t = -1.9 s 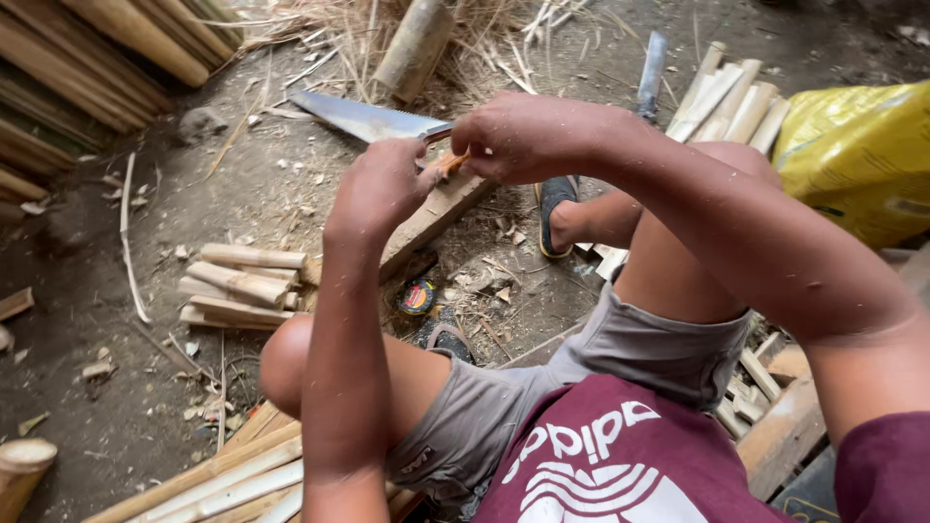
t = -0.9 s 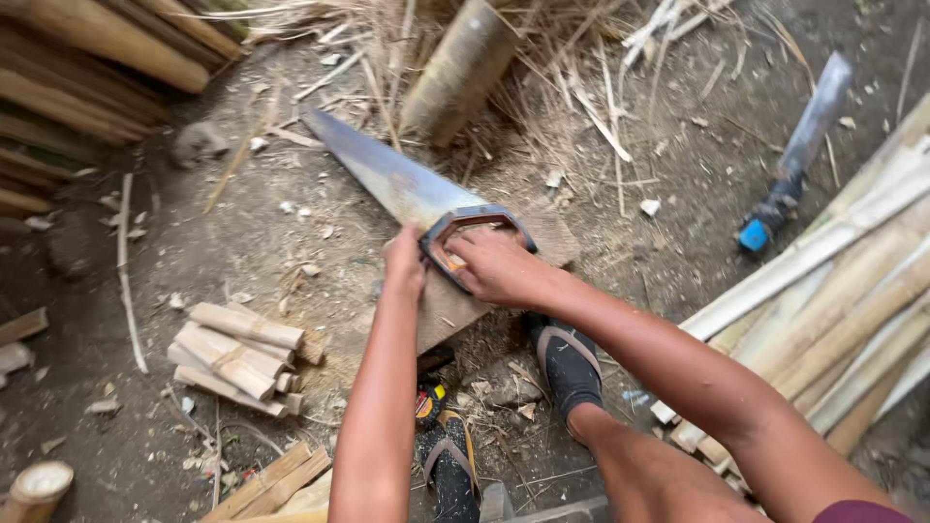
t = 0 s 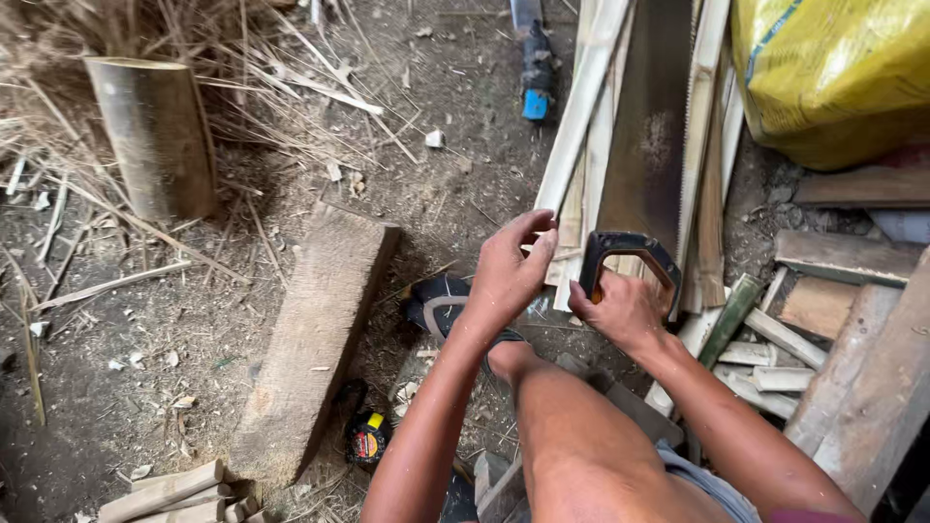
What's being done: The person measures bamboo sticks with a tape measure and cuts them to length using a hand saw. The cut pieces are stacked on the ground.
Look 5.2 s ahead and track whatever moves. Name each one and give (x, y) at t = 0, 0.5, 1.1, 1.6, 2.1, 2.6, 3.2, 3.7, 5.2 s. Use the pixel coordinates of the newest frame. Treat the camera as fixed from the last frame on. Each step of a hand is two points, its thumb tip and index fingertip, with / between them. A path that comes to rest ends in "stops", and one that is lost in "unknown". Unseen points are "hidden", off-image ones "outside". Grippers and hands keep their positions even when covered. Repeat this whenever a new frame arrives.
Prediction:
hand saw with orange and black handle: (644, 153) (508, 168) (376, 233) (329, 480) outside outside outside stops
black and yellow tape measure: (369, 437) (369, 437) (369, 437) (369, 437) (369, 437) (369, 437) (369, 437) (392, 393) outside
left hand: (552, 238)/(548, 214) (494, 226)/(494, 214) (388, 286)/(407, 295) outside/(372, 516) outside outside outside (363, 465)/(329, 459) outside
right hand: (566, 290)/(583, 292) (510, 306)/(526, 292) (474, 336)/(482, 311) (434, 480)/(452, 464) outside outside outside outside outside

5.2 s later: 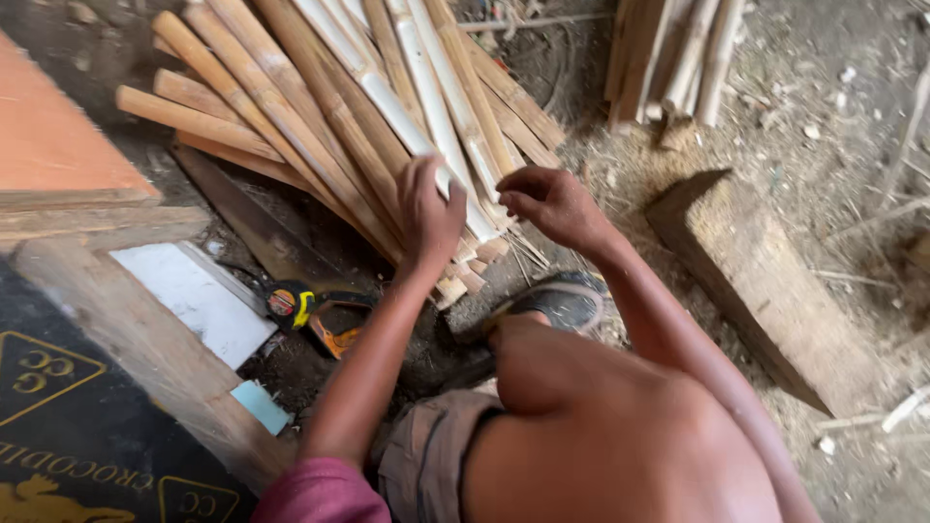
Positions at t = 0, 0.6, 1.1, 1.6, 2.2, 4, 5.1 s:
pile of long split bamboo slats: (363, 123) (359, 117) (351, 126) (329, 159) (325, 155) (628, 62) hidden
thick wooden block: (763, 291) (763, 291) (763, 291) (763, 291) (763, 291) outside outside
left hand: (448, 180)/(436, 156) (480, 60)/(478, 58) (443, 77)/(431, 77) (394, 113)/(382, 104) (427, 108)/(423, 100) outside outside
right hand: (506, 201)/(501, 190) (482, 130)/(499, 107) (430, 166)/(467, 121) (402, 178)/(441, 131) (458, 178)/(475, 152) outside outside

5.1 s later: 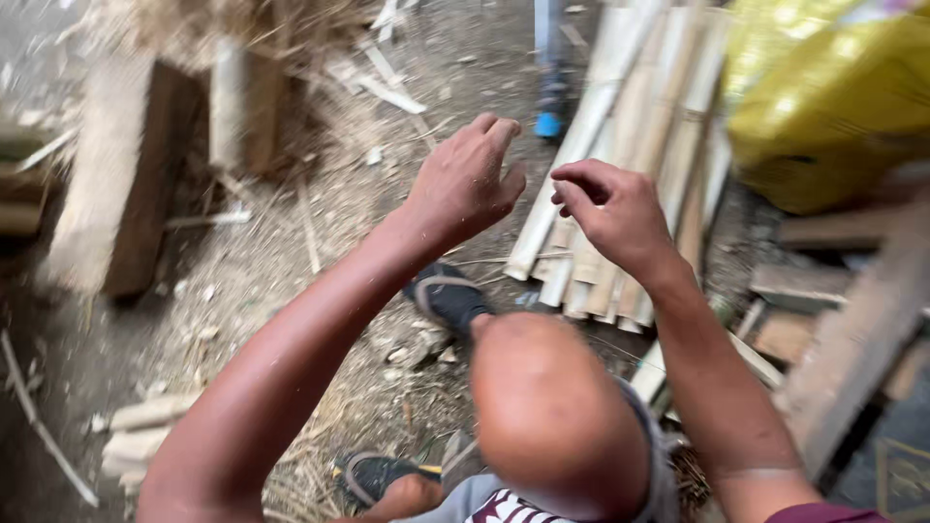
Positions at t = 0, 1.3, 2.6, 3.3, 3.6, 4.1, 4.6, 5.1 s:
yellow woven sack: (828, 94) (909, 28) (793, 53) (817, 57) (788, 148) stops
claw hammer with yellow and black handle: hidden hidden outside outside (887, 31) (555, 148) (569, 181) (569, 181)
left hand: (522, 165)/(514, 128) outside outside outside outside (524, 133)/(504, 142) (523, 161)/(502, 175) (494, 155)/(492, 154)
right hand: (563, 184)/(556, 174) outside (830, 48)/(843, 45) outside (857, 81)/(856, 76) (583, 182)/(578, 169) (597, 167)/(586, 148) (555, 227)/(532, 205)

